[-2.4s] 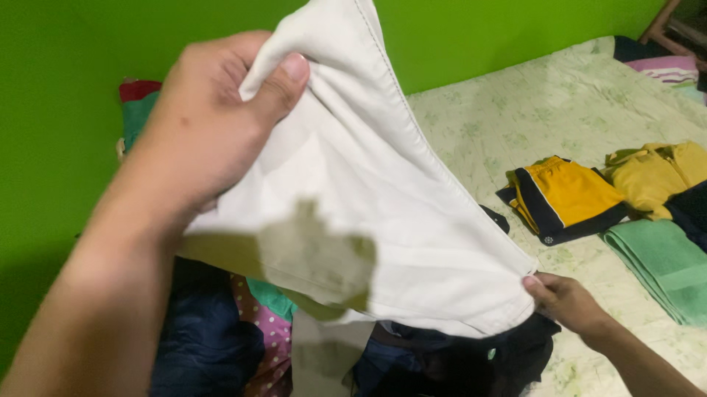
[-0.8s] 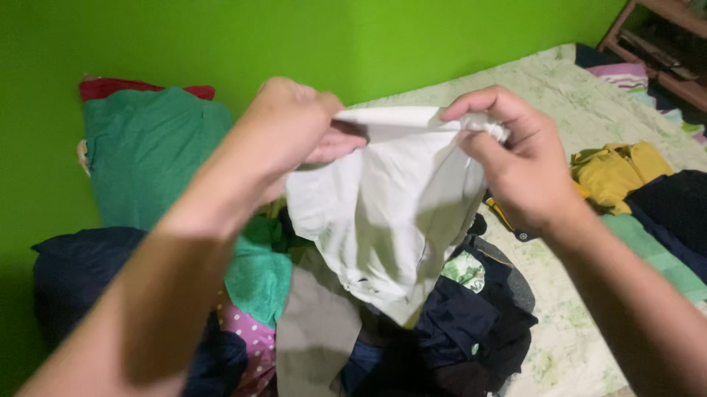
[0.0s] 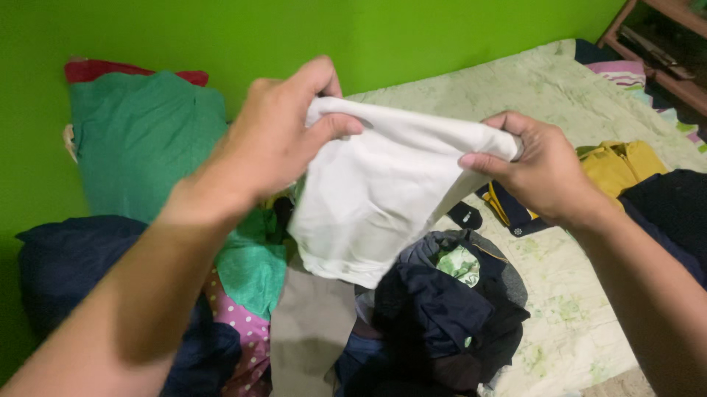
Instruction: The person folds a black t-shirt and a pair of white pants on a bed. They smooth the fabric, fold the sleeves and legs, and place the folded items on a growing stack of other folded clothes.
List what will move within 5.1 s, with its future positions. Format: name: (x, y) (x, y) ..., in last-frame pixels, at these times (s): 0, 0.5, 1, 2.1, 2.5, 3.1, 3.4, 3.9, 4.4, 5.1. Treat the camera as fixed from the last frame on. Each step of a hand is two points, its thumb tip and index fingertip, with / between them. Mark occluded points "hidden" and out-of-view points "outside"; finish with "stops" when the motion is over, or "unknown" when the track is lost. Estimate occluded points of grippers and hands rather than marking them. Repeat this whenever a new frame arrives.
white pants: (381, 182) (405, 165) (467, 147) (414, 258) (410, 249) (425, 249) (424, 250) (430, 249) (429, 254) (435, 261)
left hand: (354, 124)/(327, 108) (343, 106)/(333, 95) (402, 103)/(394, 97) (347, 271)/(328, 244) (339, 294)/(336, 260) (374, 247)/(371, 236) (395, 240)/(390, 238) (418, 232)/(415, 233) (421, 235)/(421, 234) (418, 246)/(422, 230)
right hand: (464, 162)/(468, 142) (472, 100)/(473, 86) (558, 100)/(563, 86) (356, 303)/(352, 284) (356, 309)/(362, 299) (441, 268)/(459, 280) (442, 266)/(458, 280) (447, 261)/(453, 270) (456, 257)/(469, 268) (472, 266)/(475, 281)

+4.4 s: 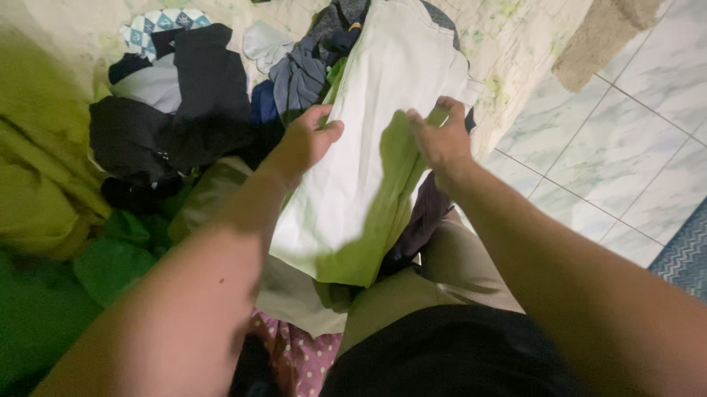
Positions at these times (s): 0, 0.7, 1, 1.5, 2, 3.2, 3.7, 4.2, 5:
white pants: (373, 138) (389, 144) (386, 142) (374, 148) (354, 178) (350, 146) (363, 134) (357, 129) (472, 279)
left hand: (342, 124)/(337, 111) (349, 135)/(334, 105) (363, 123)/(340, 107) (339, 126)/(327, 85) (269, 256)/(280, 215) (309, 102)/(287, 79) (317, 191)/(309, 195) (324, 176)/(317, 164) outside
right hand: (413, 116)/(437, 109) (448, 119)/(458, 124) (431, 122)/(451, 135) (430, 134)/(462, 111) (359, 281)/(355, 224) (406, 110)/(441, 92) (403, 147)/(400, 97) (379, 129)/(399, 70) (448, 158)/(352, 120)

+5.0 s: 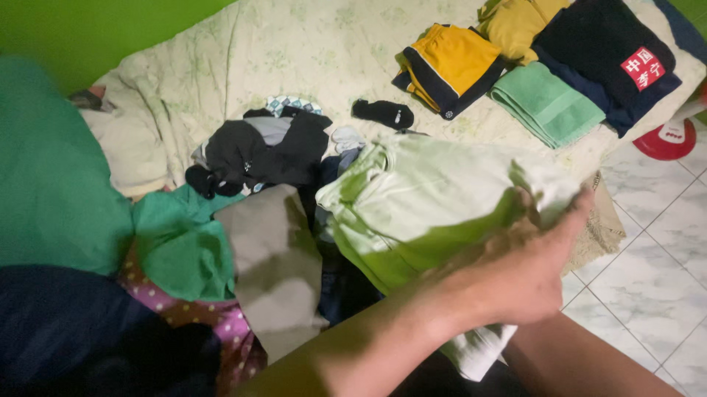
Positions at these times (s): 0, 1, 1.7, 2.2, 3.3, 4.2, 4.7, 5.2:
white pants: (442, 210) (447, 256) (504, 178) (507, 133) stops
navy blue shorts: hidden hidden hidden (372, 216) (372, 216) (386, 198) (359, 221) (344, 204)
left hand: (550, 282)/(582, 187) (367, 213)/(393, 201) (546, 130)/(541, 128) (533, 78)/(528, 81) (407, 269)/(394, 269) (344, 265)/(343, 265) (324, 210)/(327, 217) (337, 151)/(347, 148)
right hand: (442, 148)/(406, 145) (590, 242)/(520, 228) outside (663, 158)/(644, 162) (516, 187)/(503, 187) (416, 204)/(418, 178) (375, 195)/(366, 186) (384, 262)/(349, 258)

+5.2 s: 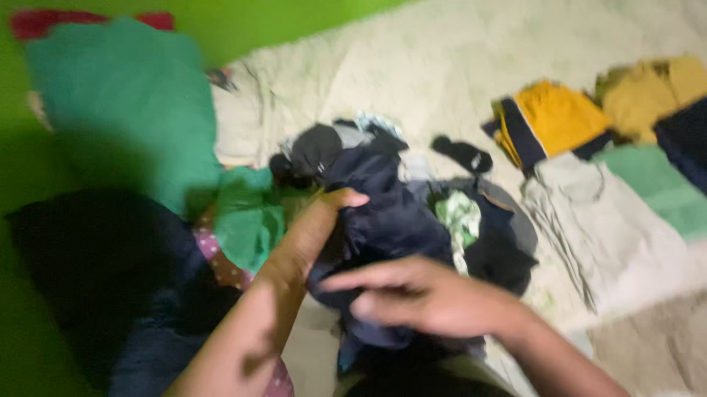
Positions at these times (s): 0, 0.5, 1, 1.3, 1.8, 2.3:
navy blue shorts: (381, 226) (356, 213) (356, 208) (370, 206) (375, 173) (396, 172)
left hand: (366, 185)/(381, 184) (317, 224)/(333, 193) (224, 168)/(226, 140) (223, 203)/(238, 177) (191, 182)/(191, 136) (314, 152)/(327, 129)
right hand: (367, 301)/(341, 283) (354, 263)/(334, 207) (392, 247)/(407, 208) (430, 227)/(428, 193) (493, 145)/(474, 123) (403, 181)/(389, 166)

